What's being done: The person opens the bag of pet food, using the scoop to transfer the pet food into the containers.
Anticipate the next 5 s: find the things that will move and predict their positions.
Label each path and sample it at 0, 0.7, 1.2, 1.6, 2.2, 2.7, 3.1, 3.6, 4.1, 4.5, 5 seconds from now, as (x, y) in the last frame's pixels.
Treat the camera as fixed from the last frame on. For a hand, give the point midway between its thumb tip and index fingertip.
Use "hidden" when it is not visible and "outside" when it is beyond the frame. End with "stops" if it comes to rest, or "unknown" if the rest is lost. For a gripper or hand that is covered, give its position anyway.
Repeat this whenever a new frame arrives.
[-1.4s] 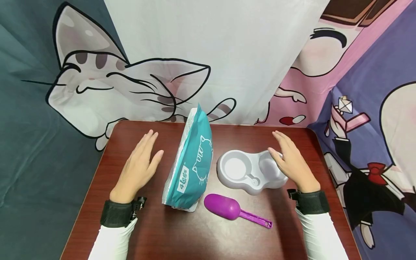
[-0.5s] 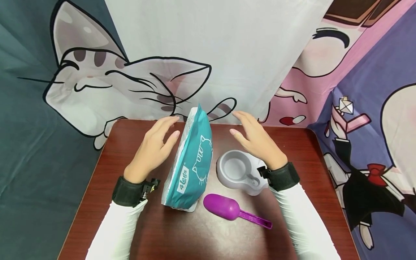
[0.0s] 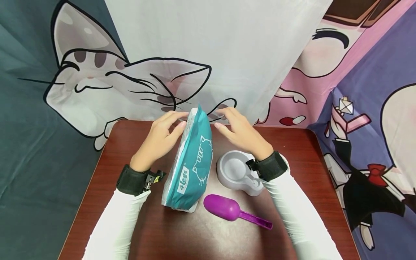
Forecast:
left hand: (181, 118) (191, 114) (191, 114) (193, 112) (191, 117) (190, 117) (192, 119) (191, 117) (188, 117) stops
right hand: (210, 119) (194, 117) (193, 116) (193, 116) (195, 117) (195, 117) (195, 116) (193, 113) (194, 115) stops

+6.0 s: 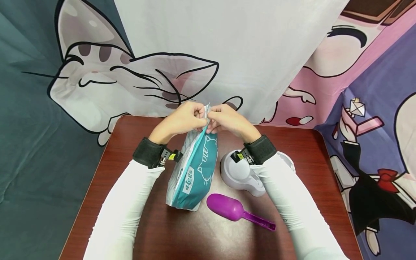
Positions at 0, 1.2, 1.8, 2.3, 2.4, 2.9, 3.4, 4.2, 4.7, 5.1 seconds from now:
left hand: (197, 121) (198, 122) (195, 122) (193, 123) (195, 124) (197, 129) (190, 129) (192, 132) (184, 125) (179, 124)
right hand: (202, 120) (202, 127) (203, 125) (204, 125) (203, 125) (200, 127) (201, 128) (200, 128) (209, 129) (214, 134)

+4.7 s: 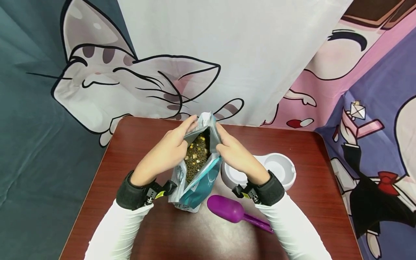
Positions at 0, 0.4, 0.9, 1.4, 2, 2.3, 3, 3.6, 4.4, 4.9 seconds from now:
teal and white pet food bag: (196, 163) (197, 164) (197, 165) (200, 165) (202, 165) (199, 164) (175, 153) (155, 142) (160, 146) (158, 148)
left hand: (186, 126) (181, 125) (181, 135) (174, 131) (181, 134) (173, 133) (164, 116) (151, 111) (164, 131) (166, 130)
right hand: (211, 131) (216, 136) (215, 134) (227, 132) (218, 143) (218, 145) (200, 151) (175, 148) (182, 158) (187, 155)

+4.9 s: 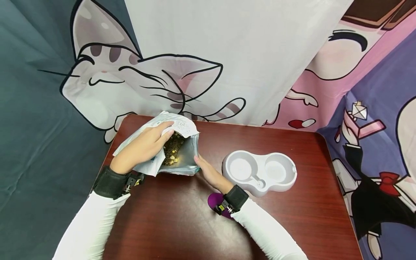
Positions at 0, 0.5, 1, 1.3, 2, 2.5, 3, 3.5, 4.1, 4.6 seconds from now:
purple plastic scoop: (223, 207) (223, 207) (223, 207) (238, 214) (238, 213) (235, 208) (228, 194) (217, 181) (196, 167) (191, 164)
right hand: (189, 153) (216, 165) (241, 207) (245, 217) (244, 218) (243, 208) (237, 194) (230, 183) (210, 167) (198, 165)

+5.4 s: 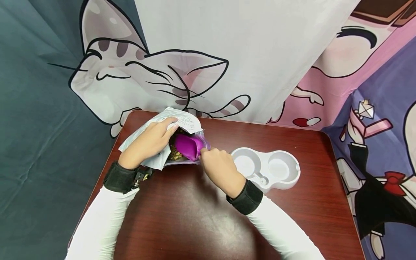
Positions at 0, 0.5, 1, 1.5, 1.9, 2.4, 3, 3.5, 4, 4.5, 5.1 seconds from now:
purple plastic scoop: (196, 149) (192, 149) (189, 148) (186, 148) (181, 147) (179, 147) (180, 148) (183, 150) (190, 151) (194, 154) (200, 154)
right hand: (201, 157) (196, 156) (193, 155) (189, 152) (183, 149) (180, 151) (180, 151) (182, 152) (193, 155) (202, 161) (207, 164)

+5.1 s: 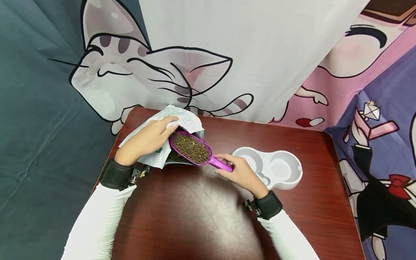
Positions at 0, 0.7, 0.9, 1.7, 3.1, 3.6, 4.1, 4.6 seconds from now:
teal and white pet food bag: (164, 137) (168, 137) (168, 137) (162, 139) (159, 144) stops
purple plastic scoop: (202, 154) (235, 158) (248, 161) (270, 169) (271, 164) (272, 162) (271, 160) (251, 153)
left hand: (174, 122) (169, 119) (168, 117) (157, 115) (154, 121) (154, 121) (155, 122) (156, 124)
right hand: (209, 164) (244, 168) (257, 171) (278, 177) (278, 171) (280, 171) (279, 170) (264, 163)

